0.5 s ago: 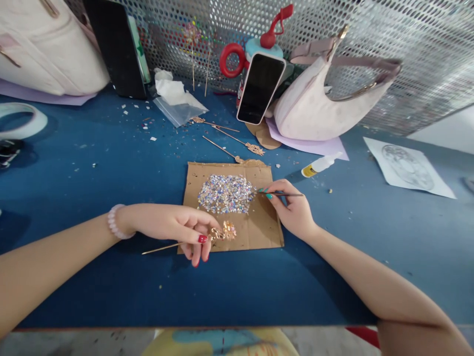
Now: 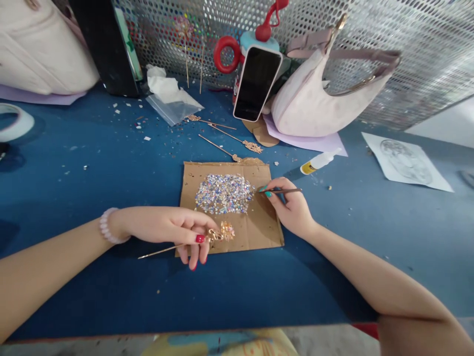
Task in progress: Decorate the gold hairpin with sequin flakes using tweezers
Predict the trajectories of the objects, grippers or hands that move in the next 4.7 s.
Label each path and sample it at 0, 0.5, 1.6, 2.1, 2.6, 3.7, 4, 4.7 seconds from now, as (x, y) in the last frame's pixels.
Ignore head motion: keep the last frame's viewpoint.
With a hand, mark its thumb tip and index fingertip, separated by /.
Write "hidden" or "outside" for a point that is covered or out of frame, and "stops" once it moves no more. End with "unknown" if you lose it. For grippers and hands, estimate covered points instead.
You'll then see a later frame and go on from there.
metal tweezers: (279, 191) (277, 192) (276, 209) (275, 214) (273, 208) (274, 207) (271, 207) (258, 191)
right hand: (269, 191)/(265, 191) (267, 193)/(262, 194) (263, 204)/(256, 210) (261, 212)/(254, 215) (262, 207)/(253, 208) (260, 205)/(253, 207) (254, 205)/(253, 208) (247, 190)/(243, 194)

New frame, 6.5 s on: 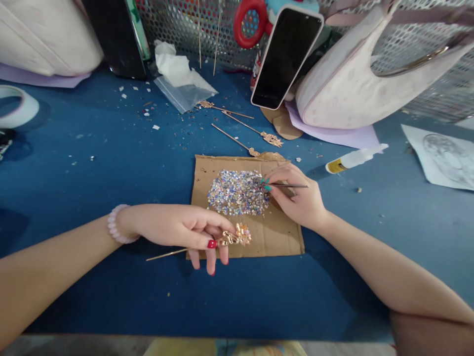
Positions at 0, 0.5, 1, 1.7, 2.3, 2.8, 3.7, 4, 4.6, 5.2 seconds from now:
metal tweezers: (284, 185) (283, 183) (285, 184) (289, 184) (293, 191) (294, 193) (294, 199) (291, 199) (292, 197) (285, 194)
right hand: (269, 182)/(266, 188) (270, 180)/(265, 186) (273, 181)/(267, 186) (275, 183)/(273, 184) (279, 189)/(276, 189) (280, 191)/(276, 191) (277, 197)/(273, 199) (275, 197)/(270, 199) (276, 194)/(272, 196) (267, 194)/(264, 198)

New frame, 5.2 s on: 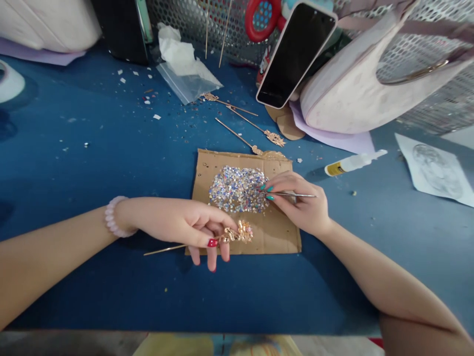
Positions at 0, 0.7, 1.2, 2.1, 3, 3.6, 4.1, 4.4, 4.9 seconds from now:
metal tweezers: (287, 194) (255, 176) (251, 183) (255, 183) (265, 187) (268, 185) (271, 185) stops
right hand: (269, 192)/(267, 196) (240, 177)/(236, 181) (236, 182)/(232, 187) (242, 182)/(236, 188) (250, 188)/(245, 192) (252, 187)/(248, 194) (256, 184)/(252, 190) stops

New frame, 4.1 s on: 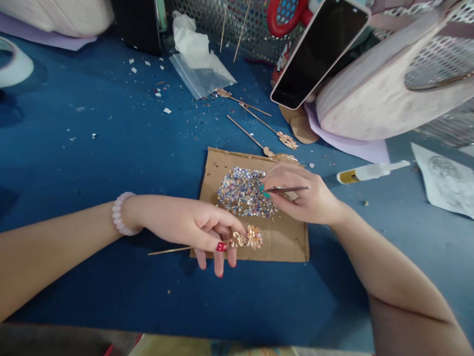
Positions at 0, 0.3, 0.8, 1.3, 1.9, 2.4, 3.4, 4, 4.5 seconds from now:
metal tweezers: (284, 190) (285, 190) (285, 190) (284, 189) (298, 204) (292, 214) (295, 220) (292, 218) (298, 218)
right hand: (267, 188)/(262, 194) (268, 189)/(263, 196) (268, 189)/(263, 196) (268, 189)/(263, 196) (276, 203)/(275, 206) (273, 211)/(272, 217) (274, 214)/(272, 224) (271, 215)/(269, 223) (273, 215)/(273, 224)

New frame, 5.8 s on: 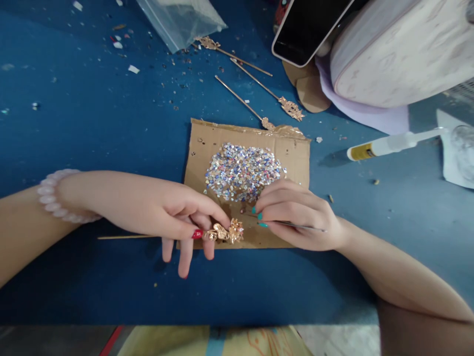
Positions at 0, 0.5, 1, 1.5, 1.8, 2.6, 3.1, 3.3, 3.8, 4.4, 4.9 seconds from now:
gold flower hairpin: (218, 231) (219, 231) (218, 231) (218, 231) (218, 232) (220, 230) (217, 221) (219, 217) (221, 211) (210, 217) (211, 218)
metal tweezers: (287, 223) (288, 225) (287, 223) (286, 222) (284, 220) (279, 216) (262, 202) (264, 199) (268, 190) (272, 198) (275, 197)
left hand: (202, 248)/(235, 231) (200, 252)/(240, 233) (200, 252)/(239, 232) (199, 252)/(240, 231) (200, 250)/(239, 232) (202, 240)/(233, 230) (209, 230)/(227, 222) (212, 224)/(228, 216) (219, 225)/(229, 210) (206, 229)/(217, 218) (207, 231)/(220, 219)
right hand: (260, 219)/(258, 224) (260, 221)/(258, 226) (260, 220)/(259, 227) (260, 220)/(259, 228) (259, 219)/(261, 227) (259, 218)/(255, 219) (247, 203)/(242, 205) (247, 201)/(242, 201) (249, 198)/(243, 196) (253, 205)/(248, 203) (256, 205)/(250, 203)

